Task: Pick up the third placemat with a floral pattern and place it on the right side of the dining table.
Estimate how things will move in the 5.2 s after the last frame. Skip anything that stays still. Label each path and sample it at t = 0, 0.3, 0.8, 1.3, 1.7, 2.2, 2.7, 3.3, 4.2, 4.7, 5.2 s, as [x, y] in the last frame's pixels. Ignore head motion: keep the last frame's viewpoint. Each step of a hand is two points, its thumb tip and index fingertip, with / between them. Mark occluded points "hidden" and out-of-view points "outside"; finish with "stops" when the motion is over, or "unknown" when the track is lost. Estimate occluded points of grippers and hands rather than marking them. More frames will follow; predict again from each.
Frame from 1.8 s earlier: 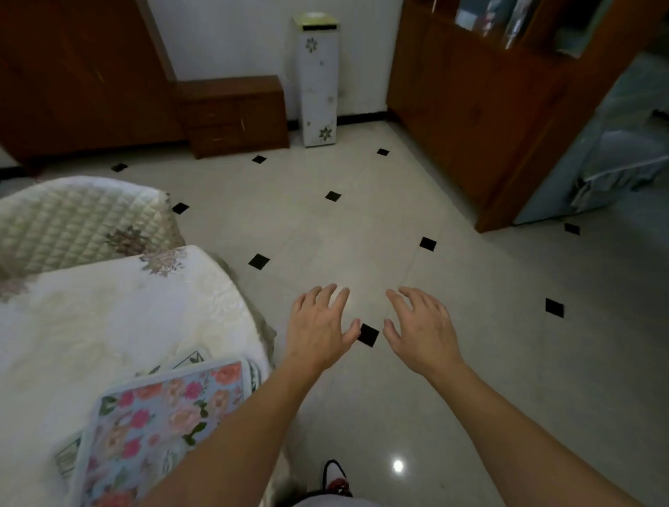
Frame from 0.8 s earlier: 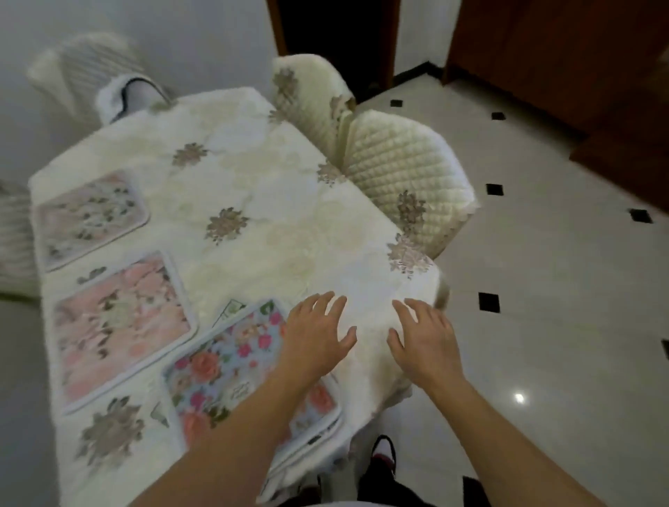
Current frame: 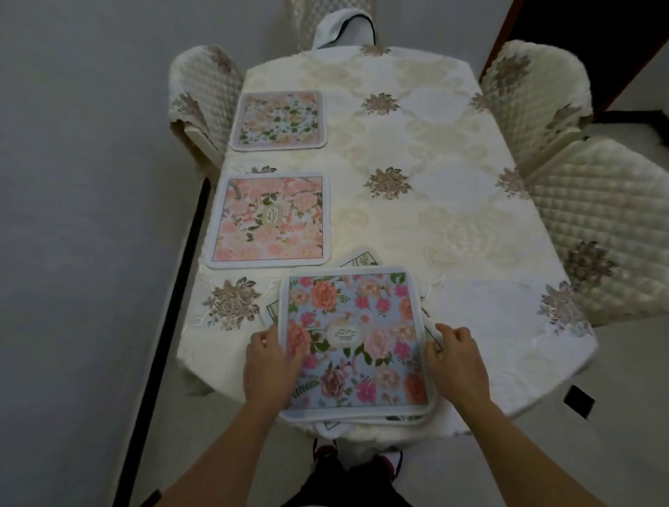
blue placemat with pink roses: [347, 335] [346, 337] [348, 336] [372, 278] [420, 276] [592, 401] outside outside outside outside outside
left hand: [301, 346]/[273, 332] [297, 342]/[276, 337] [296, 325]/[296, 322] [306, 259]/[309, 264] [359, 242]/[359, 250] [554, 326]/[534, 329] outside outside outside outside outside
right hand: [430, 345]/[439, 330] [421, 346]/[426, 356] [407, 328]/[411, 330] [458, 270]/[453, 277] [519, 285]/[506, 289] outside outside outside outside outside outside

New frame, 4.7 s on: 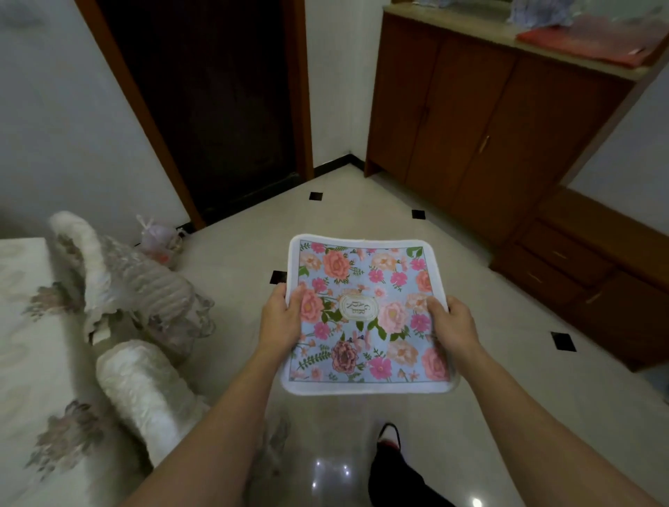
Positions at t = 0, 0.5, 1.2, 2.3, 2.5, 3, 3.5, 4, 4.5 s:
blue placemat with pink roses: [359, 307] [327, 212] [235, 175] [90, 137] [66, 130] outside outside outside outside
left hand: [301, 287]/[303, 296] [280, 201]/[282, 209] [192, 171]/[195, 181] [44, 137]/[52, 146] [20, 131]/[30, 141] outside outside outside outside
right hand: [429, 299]/[426, 308] [378, 196]/[377, 205] [270, 156]/[271, 163] [123, 123]/[127, 129] [97, 117]/[102, 125] [22, 119]/[28, 126] outside outside outside

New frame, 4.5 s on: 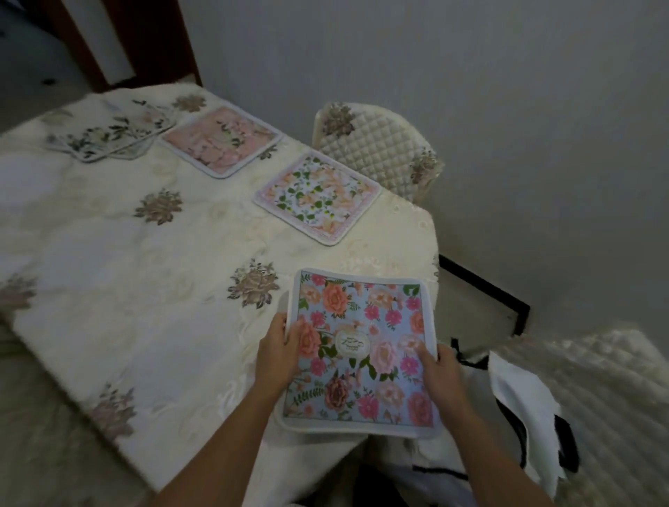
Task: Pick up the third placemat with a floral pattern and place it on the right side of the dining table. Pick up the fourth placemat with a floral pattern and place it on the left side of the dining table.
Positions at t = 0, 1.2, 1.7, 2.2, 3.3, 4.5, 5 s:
blue placemat with pink roses: [352, 344] [348, 325] [350, 327] [350, 328] [336, 334] stops
left hand: [299, 320]/[298, 331] [309, 372]/[306, 374] [311, 375]/[304, 381] [317, 376]/[306, 388] [326, 339]/[300, 317] outside outside
right hand: [418, 345]/[413, 353] [384, 282]/[383, 278] [386, 285]/[385, 280] [387, 285]/[387, 278] [364, 298]/[357, 277] [217, 446]/[197, 412] outside

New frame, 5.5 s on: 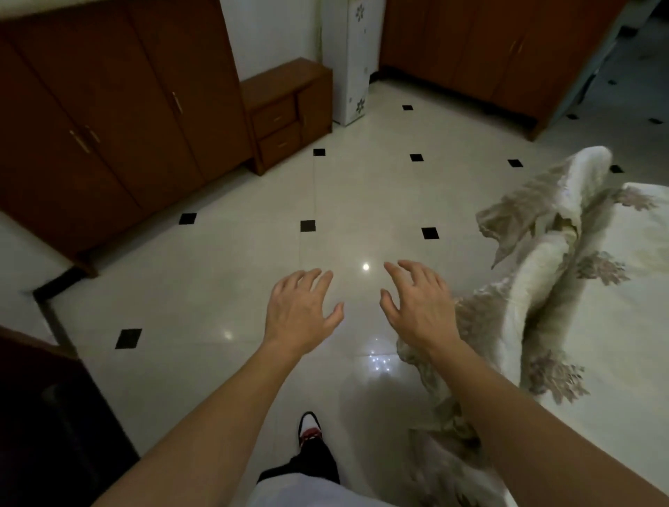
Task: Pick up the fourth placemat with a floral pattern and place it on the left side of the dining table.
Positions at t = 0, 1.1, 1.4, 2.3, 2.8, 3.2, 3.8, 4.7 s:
left hand: [338, 305]/[324, 280] [401, 149]/[395, 137] [440, 124]/[436, 112] [501, 71]/[501, 68] [541, 68]/[543, 67] [611, 69]/[613, 69] outside outside
right hand: [385, 294]/[393, 269] [431, 153]/[438, 148] [468, 128]/[475, 124] [518, 81]/[528, 80] [557, 79]/[566, 84] [624, 79]/[632, 86] outside outside

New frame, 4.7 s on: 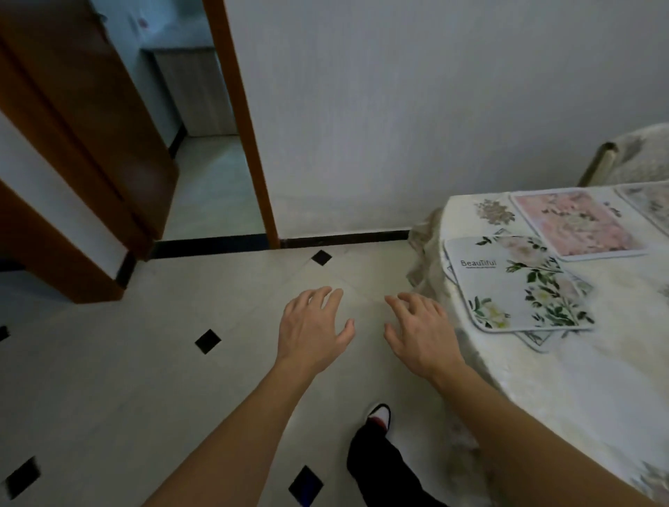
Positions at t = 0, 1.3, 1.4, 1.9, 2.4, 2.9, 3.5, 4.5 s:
white floral 'Beautiful' placemat: [514, 282] [514, 282] [518, 275] [515, 276] [546, 271] [599, 240] [623, 359] outside
left hand: [351, 319]/[339, 289] [515, 248]/[514, 234] [509, 251]/[509, 234] [504, 248]/[501, 238] [542, 229]/[538, 234] [594, 186]/[587, 194] [667, 303]/[639, 303] outside
right hand: [390, 327]/[394, 305] [553, 332]/[574, 331] [547, 334]/[569, 333] [544, 316]/[546, 325] [596, 313]/[585, 316] outside/[658, 290] [666, 450]/[645, 444] outside

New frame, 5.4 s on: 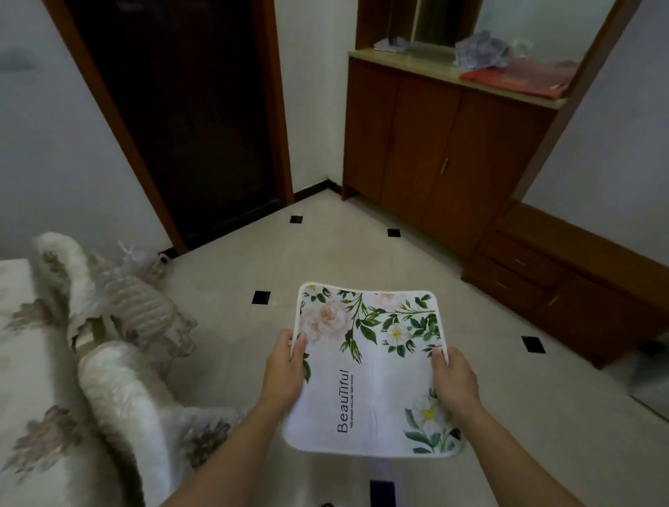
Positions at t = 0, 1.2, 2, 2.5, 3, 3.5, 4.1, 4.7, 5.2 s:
white floral 'Beautiful' placemat: [370, 366] [199, 262] outside outside outside outside outside stops
left hand: [303, 340]/[307, 347] [138, 276]/[146, 280] outside outside outside outside outside outside outside
right hand: [438, 350]/[431, 357] [219, 217]/[221, 227] outside outside outside outside outside outside outside

